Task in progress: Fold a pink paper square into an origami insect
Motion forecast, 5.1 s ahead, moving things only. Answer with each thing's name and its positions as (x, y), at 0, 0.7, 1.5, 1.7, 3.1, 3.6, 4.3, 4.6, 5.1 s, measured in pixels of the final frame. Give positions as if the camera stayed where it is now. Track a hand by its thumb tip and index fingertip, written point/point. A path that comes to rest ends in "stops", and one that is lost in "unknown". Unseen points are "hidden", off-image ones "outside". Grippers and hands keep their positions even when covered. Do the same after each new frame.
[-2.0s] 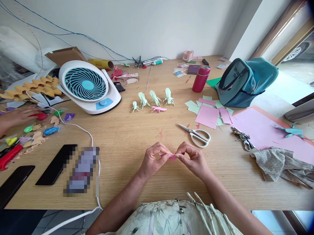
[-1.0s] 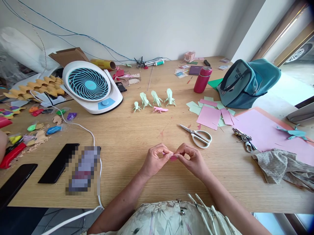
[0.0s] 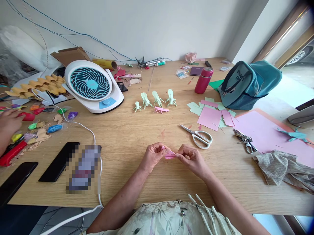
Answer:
folded pink origami paper: (169, 154) (169, 153) (174, 152) (173, 150) (173, 155) (175, 155) (175, 157) (172, 157) (171, 157)
left hand: (172, 149)/(167, 153) (170, 149)/(164, 154) (173, 150)/(175, 150) (175, 155)/(174, 149) (171, 148)/(177, 147) (173, 152)/(179, 150) (176, 154)/(176, 148) (173, 151)/(180, 149) (169, 145)/(179, 149)
right hand: (175, 154)/(179, 160) (173, 156)/(176, 161) (178, 149)/(180, 155) (175, 151)/(177, 156) (177, 152)/(176, 150) (178, 149)/(178, 151) (175, 151)/(175, 154) (174, 152)/(175, 155) (176, 152)/(178, 145)

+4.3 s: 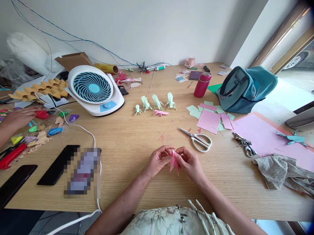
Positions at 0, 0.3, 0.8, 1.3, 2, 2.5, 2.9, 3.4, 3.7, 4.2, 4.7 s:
folded pink origami paper: (174, 161) (171, 160) (170, 160) (172, 162) (174, 164) (174, 167) (174, 168) (173, 166) (172, 165) (171, 162) (171, 168)
left hand: (176, 157)/(176, 151) (172, 154)/(179, 152) (168, 148)/(179, 153) (174, 153)/(180, 155) (175, 155)/(182, 164) (177, 161)/(183, 164) (178, 164)/(182, 169) (177, 159)/(185, 163) (178, 158)/(183, 164) (176, 156)/(181, 159) (178, 158)/(178, 166)
right hand: (175, 154)/(175, 157) (174, 155)/(174, 158) (176, 155)/(177, 148) (175, 154)/(174, 158) (178, 153)/(178, 155) (179, 154)/(179, 158) (179, 158)/(179, 160) (180, 157)/(180, 159) (181, 157)/(179, 159) (178, 158)/(177, 157) (178, 157)/(178, 158)

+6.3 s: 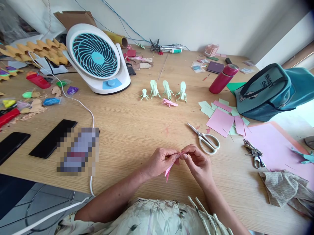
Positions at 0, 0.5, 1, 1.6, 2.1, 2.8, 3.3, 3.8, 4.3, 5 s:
folded pink origami paper: (171, 166) (171, 168) (172, 168) (177, 154) (177, 153) (177, 152) (177, 158) (176, 153) stops
left hand: (182, 155)/(180, 165) (183, 156)/(179, 166) (182, 155)/(183, 161) (181, 154)/(183, 157) (181, 155)/(183, 150) (179, 152)/(184, 147) (179, 156)/(185, 152) (178, 152)/(184, 151) (178, 150)/(183, 146) (178, 150)/(186, 151)
right hand: (183, 155)/(182, 155) (184, 155)/(184, 158) (183, 154)/(183, 158) (183, 154)/(183, 157) (186, 154)/(186, 156) (184, 157)/(181, 157) (186, 157)/(184, 157) (183, 159)/(180, 160) (180, 161)/(175, 160) (178, 162)/(173, 160)

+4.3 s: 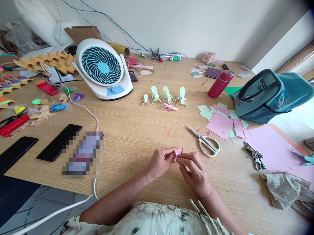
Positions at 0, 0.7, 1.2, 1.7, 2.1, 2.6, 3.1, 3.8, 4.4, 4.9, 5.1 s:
folded pink origami paper: (178, 153) (178, 155) (178, 158) (180, 158) (180, 156) (179, 156) (180, 157) (180, 161) stops
left hand: (179, 152)/(184, 148) (179, 152)/(186, 153) (179, 151)/(185, 155) (183, 155)/(186, 160) (184, 159)/(187, 153) (178, 156)/(184, 155) (179, 158)/(183, 157) (181, 159)/(183, 157) (180, 161)/(180, 158) (181, 162)/(182, 160) (180, 161)/(183, 157)
right hand: (181, 163)/(176, 162) (179, 164)/(174, 162) (181, 158)/(179, 151) (182, 156)/(179, 153) (183, 156)/(180, 151) (181, 156)/(181, 155) (182, 156)/(182, 157) (185, 157)/(184, 159) (185, 158)/(183, 161) stops

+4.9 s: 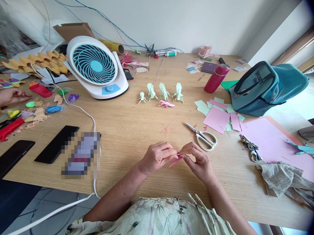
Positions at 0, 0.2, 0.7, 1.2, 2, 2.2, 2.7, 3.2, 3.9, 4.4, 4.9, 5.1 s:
folded pink origami paper: (178, 157) (178, 157) (177, 159) (177, 157) (176, 156) (176, 156) (176, 157) (178, 156) (178, 154) (179, 156) (176, 146) (175, 148)
left hand: (178, 157)/(179, 155) (177, 156)/(180, 153) (178, 157)/(180, 154) (177, 155)/(179, 153) (177, 154)/(178, 153) (178, 154)/(179, 154) (177, 154)/(177, 156) (176, 151)/(176, 154) (174, 149)/(172, 154) (177, 152)/(175, 156) (174, 144)/(171, 147) (175, 146)/(171, 149)
right hand: (182, 155)/(179, 156) (182, 154)/(180, 154) (182, 154)/(181, 156) (181, 153)/(181, 156) (180, 153)/(180, 155) (180, 153)/(179, 155) (180, 153)/(179, 156) (181, 152)/(181, 155) (182, 149)/(182, 150) (179, 152)/(180, 156) (184, 147)/(180, 141) (179, 149)/(177, 145)

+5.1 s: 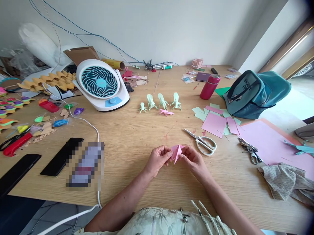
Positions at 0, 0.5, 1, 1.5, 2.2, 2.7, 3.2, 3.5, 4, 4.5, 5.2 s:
folded pink origami paper: (176, 153) (178, 153) (175, 155) (173, 155) (175, 164) (176, 163) stops
left hand: (176, 151)/(172, 155) (178, 154)/(174, 158) (176, 152)/(174, 155) (173, 149)/(170, 156) (178, 158)/(175, 159) (172, 168)/(179, 161) (165, 180)/(179, 165) (167, 185)/(178, 166) (169, 190)/(175, 162) (177, 195)/(179, 164) (178, 194)/(180, 164)
right hand: (180, 154)/(178, 151) (177, 156)/(177, 159) (172, 161)/(177, 166) (173, 164)/(180, 171) (181, 176)/(172, 171) (184, 181)/(174, 171) (185, 182)/(173, 172) (184, 185)/(172, 174) (184, 185)/(172, 174) (182, 184)/(172, 175) (180, 186)/(172, 174)

